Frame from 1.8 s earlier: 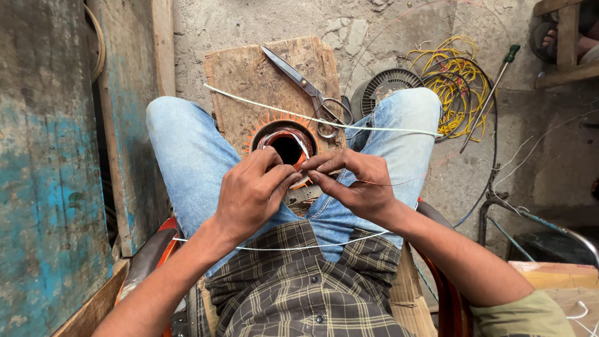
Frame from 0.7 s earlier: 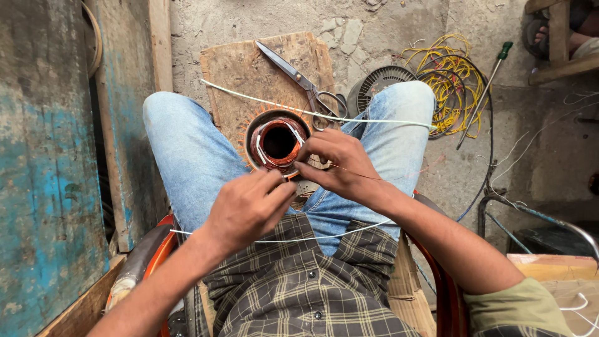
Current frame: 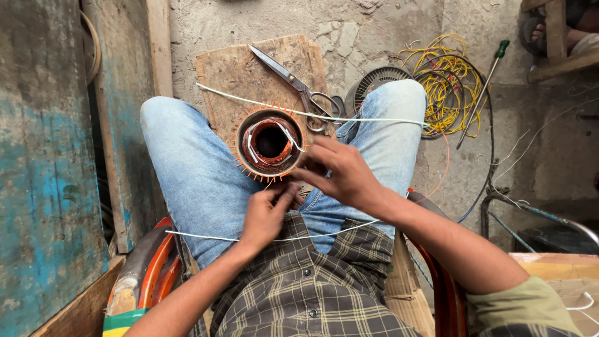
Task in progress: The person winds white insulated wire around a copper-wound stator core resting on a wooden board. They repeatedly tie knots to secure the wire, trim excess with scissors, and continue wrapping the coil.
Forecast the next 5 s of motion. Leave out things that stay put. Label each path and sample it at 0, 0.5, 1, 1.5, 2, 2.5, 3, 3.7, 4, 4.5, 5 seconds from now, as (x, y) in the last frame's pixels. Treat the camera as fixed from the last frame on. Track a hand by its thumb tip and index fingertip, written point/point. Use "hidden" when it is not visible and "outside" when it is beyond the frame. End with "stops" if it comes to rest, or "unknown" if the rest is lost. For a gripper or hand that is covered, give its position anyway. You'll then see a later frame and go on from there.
thin copper wire piece: (436, 185) (412, 202) (418, 190) (394, 196) (367, 201) (336, 208) hidden hidden hidden hidden hidden
left hand: (295, 190)/(302, 193) (304, 218)/(295, 206) (279, 170)/(267, 146) (288, 172)/(288, 154) (284, 173)/(281, 163) (289, 171)/(278, 167) (290, 159)/(299, 147) (295, 167)/(288, 153) (294, 158)/(289, 151) (293, 162)/(293, 150) (290, 163)/(298, 148)
right hand: (296, 176)/(305, 167) (334, 191)/(331, 190) (464, 205)/(458, 197) (513, 225)/(515, 217) (301, 196)/(300, 179) (297, 182)/(308, 173) (339, 208)/(331, 202) (337, 200)/(333, 190) (353, 214)/(346, 206) (299, 187)/(314, 177) (303, 181)/(308, 182)

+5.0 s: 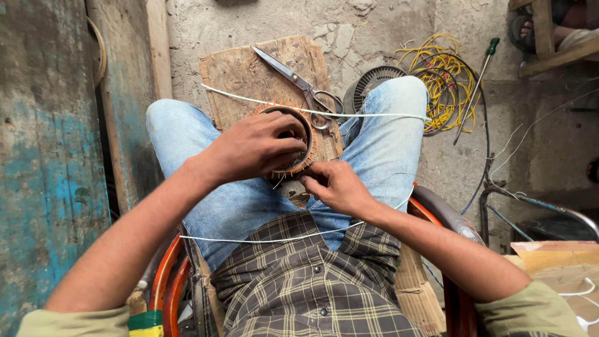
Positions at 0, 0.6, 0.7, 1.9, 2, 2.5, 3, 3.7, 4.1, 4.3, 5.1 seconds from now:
large metal scissors: (301, 84) (301, 84) (301, 84) (301, 84) (301, 84) (301, 84) (301, 84) (301, 84) (301, 84) (293, 77) (382, 240)
thin copper wire piece: hidden hidden hidden (341, 204) (339, 204) (342, 204) (344, 205) (340, 201) (353, 191) (358, 182) (354, 173)
left hand: (292, 162)/(300, 147) (297, 181)/(308, 172) (294, 183)/(301, 175) (288, 183)/(287, 177) (288, 183)/(292, 176) (330, 221)/(340, 205) (328, 215)/(338, 206) (338, 207)/(333, 200) (333, 208)/(328, 203) (331, 202)/(326, 197) (330, 189)/(327, 187)
right hand: (305, 180)/(311, 181) (304, 178)/(302, 187) (305, 180)/(303, 189) (353, 211)/(348, 210) (352, 211)/(348, 211) (347, 214)/(344, 218) (351, 213)/(348, 206) (345, 209)/(348, 197) (321, 100)/(324, 93) (312, 111)/(309, 88) (380, 289)/(389, 240)

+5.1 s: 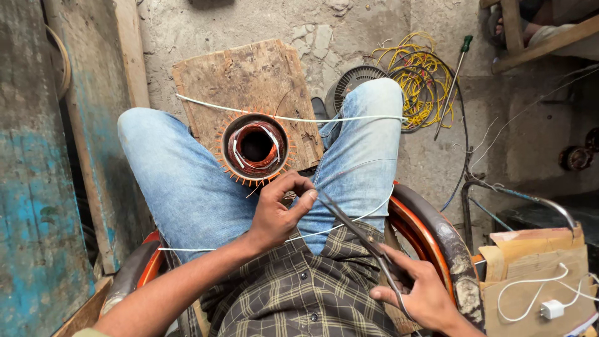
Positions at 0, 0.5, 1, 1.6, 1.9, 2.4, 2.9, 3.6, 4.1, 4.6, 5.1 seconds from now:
large metal scissors: (367, 243) (357, 238) (357, 255) (364, 255) (416, 236) (279, 81) (284, 100) stops
thin copper wire piece: (337, 179) (335, 180) (342, 195) (352, 181) (339, 188) (342, 197) (331, 189) (325, 186) (292, 223) (283, 219) (292, 209)
left hand: (313, 196)/(311, 194) (311, 201)/(309, 200) (312, 221)/(331, 208) (310, 216)/(320, 214) (315, 227)/(322, 220) (324, 231)/(328, 222) (322, 214)/(326, 202) (296, 213)/(308, 220) (278, 247)/(296, 246) (271, 232)/(280, 222) (279, 235)/(288, 212)
right hand: (370, 291)/(377, 241) (359, 282)/(364, 241) (375, 300)/(358, 263) (384, 302)/(362, 267) (398, 259)/(394, 210) (308, 99)/(291, 78) (358, 190)/(344, 179) (340, 184)/(328, 181) (307, 225)/(296, 218) (289, 244)/(289, 242) (294, 226)/(298, 221)

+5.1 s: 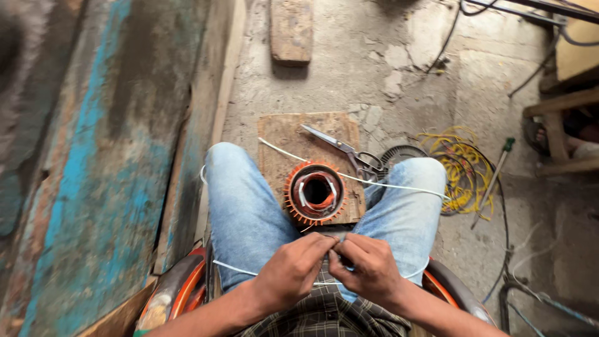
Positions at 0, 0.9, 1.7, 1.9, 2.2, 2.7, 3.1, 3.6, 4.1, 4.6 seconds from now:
thin copper wire piece: (337, 240) (331, 257) (307, 224) (276, 211) (270, 206) (217, 157) outside hidden hidden hidden
left hand: (321, 259)/(335, 240) (325, 269)/(331, 265) (293, 232)/(295, 220) (271, 223)/(270, 208) (273, 220)/(275, 208) (217, 200)/(204, 182) (265, 206)/(258, 194) (270, 201)/(268, 192) (319, 205)/(332, 196) (325, 196)/(335, 191)
right hand: (333, 256)/(339, 252) (334, 273)/(332, 259) (314, 230)/(314, 220) (288, 211)/(283, 201) (284, 219)/(272, 206) (222, 169)/(214, 155) outside (343, 191)/(343, 177) (332, 234)/(331, 224) (347, 218)/(347, 213)

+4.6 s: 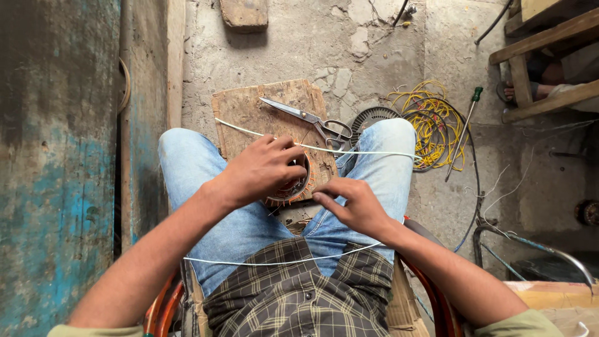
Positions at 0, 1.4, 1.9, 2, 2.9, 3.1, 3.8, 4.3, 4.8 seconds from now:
white insulated wire: (295, 262) (295, 262) (295, 262) (295, 262) (292, 257) (296, 249) (311, 218) (232, 238) (312, 203)
left hand: (289, 181)/(299, 173) (295, 159)/(293, 148) (295, 161)/(294, 150) (294, 161)/(293, 149) (228, 273)/(225, 261) (286, 270)/(282, 258) (293, 225)/(294, 212) (141, 215)/(143, 219) (290, 233)/(300, 216)
right hand: (315, 199)/(315, 194) (321, 162)/(314, 167) (402, 159)/(400, 153) (418, 160)/(418, 154) (411, 193)/(415, 181) (311, 278)/(303, 242) (333, 230)/(333, 219) (348, 263)/(340, 251) (348, 175)/(349, 169)

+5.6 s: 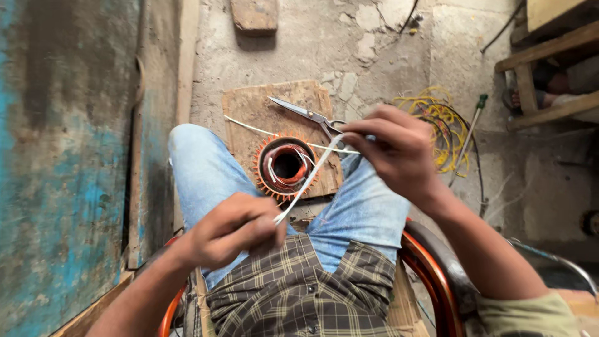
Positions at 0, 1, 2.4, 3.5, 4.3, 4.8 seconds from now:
white insulated wire: (307, 182) (279, 170) (255, 132) stops
pale green insulating sleeve: (318, 146) (318, 146) (318, 146) (359, 131) (396, 123) (415, 132)
left hand: (268, 215)/(275, 235) (278, 163)/(276, 179) (261, 124)/(258, 113) (246, 128)/(246, 121) (319, 148)/(322, 141) (308, 156)/(312, 145)
right hand: (331, 155)/(326, 147) (296, 193)/(293, 182) (311, 120)/(312, 111) (412, 145)/(412, 138) (337, 188)/(347, 155) (375, 141)/(372, 131)

